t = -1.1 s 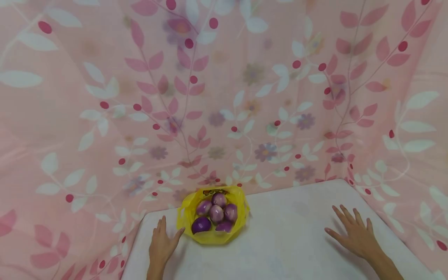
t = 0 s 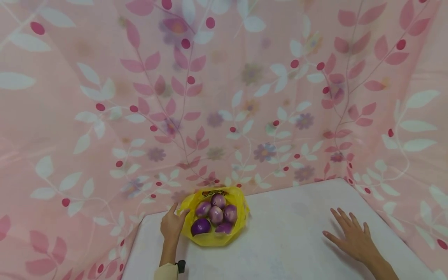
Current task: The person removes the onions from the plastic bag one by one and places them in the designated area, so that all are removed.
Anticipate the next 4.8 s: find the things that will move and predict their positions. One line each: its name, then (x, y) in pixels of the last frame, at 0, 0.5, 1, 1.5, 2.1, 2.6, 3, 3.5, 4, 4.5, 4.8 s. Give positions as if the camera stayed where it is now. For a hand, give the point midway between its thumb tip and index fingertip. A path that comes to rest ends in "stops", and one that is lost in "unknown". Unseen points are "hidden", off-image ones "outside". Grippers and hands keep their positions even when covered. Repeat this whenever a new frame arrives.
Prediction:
right hand: (328, 221) (327, 221) (328, 221) (324, 222) (311, 220) (294, 218) (281, 216) (269, 214) (256, 212) (244, 212) (237, 212)

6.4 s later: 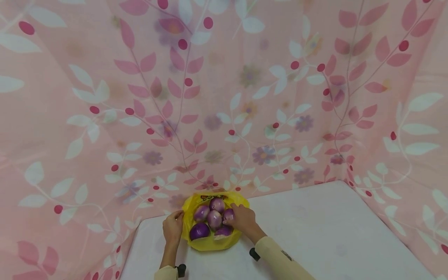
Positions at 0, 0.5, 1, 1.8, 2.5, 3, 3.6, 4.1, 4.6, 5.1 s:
purple onion: (229, 217) (229, 217) (230, 216) (240, 207) (259, 195) (272, 196) (281, 199) (287, 201) stops
right hand: (226, 218) (226, 220) (228, 217) (238, 207) (258, 195) (271, 196) (281, 198) (287, 201) stops

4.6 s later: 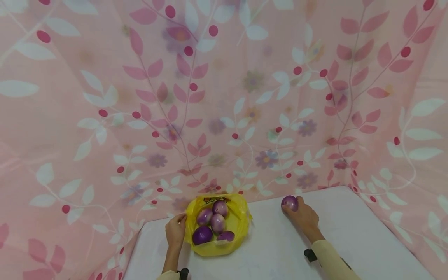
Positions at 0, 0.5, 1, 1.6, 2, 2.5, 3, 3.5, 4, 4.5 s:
right hand: (290, 204) (292, 204) (291, 202) (280, 205) (271, 207) (259, 209) (247, 212) (238, 217) (229, 221) (224, 225)

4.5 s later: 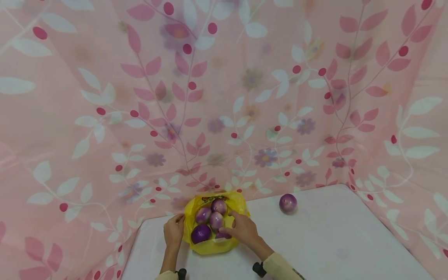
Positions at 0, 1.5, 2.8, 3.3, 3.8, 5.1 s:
purple onion: (223, 235) (223, 239) (233, 227) (242, 222) (253, 218) (283, 209)
right hand: (223, 224) (221, 243) (232, 228) (241, 222) (253, 219) (286, 209)

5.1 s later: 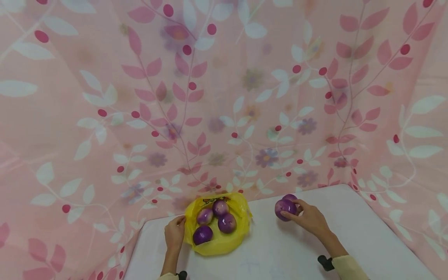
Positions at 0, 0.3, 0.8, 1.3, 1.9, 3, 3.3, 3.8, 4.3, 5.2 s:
purple onion: (285, 210) (292, 206) (303, 199) (308, 197) (313, 198) (310, 204) stops
right hand: (287, 209) (294, 206) (306, 200) (312, 199) (316, 199) (316, 205) (318, 204) (317, 201) (307, 202) (288, 205)

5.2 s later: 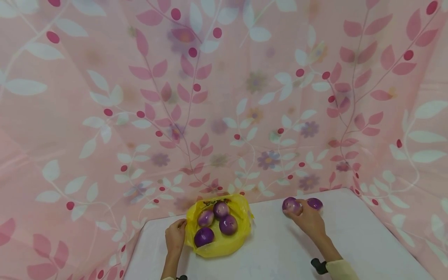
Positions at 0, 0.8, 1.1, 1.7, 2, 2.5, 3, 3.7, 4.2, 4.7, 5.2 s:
right hand: (290, 208) (272, 213) (265, 215) (251, 219) (245, 221) (237, 222) (232, 222) (229, 222) (229, 224) stops

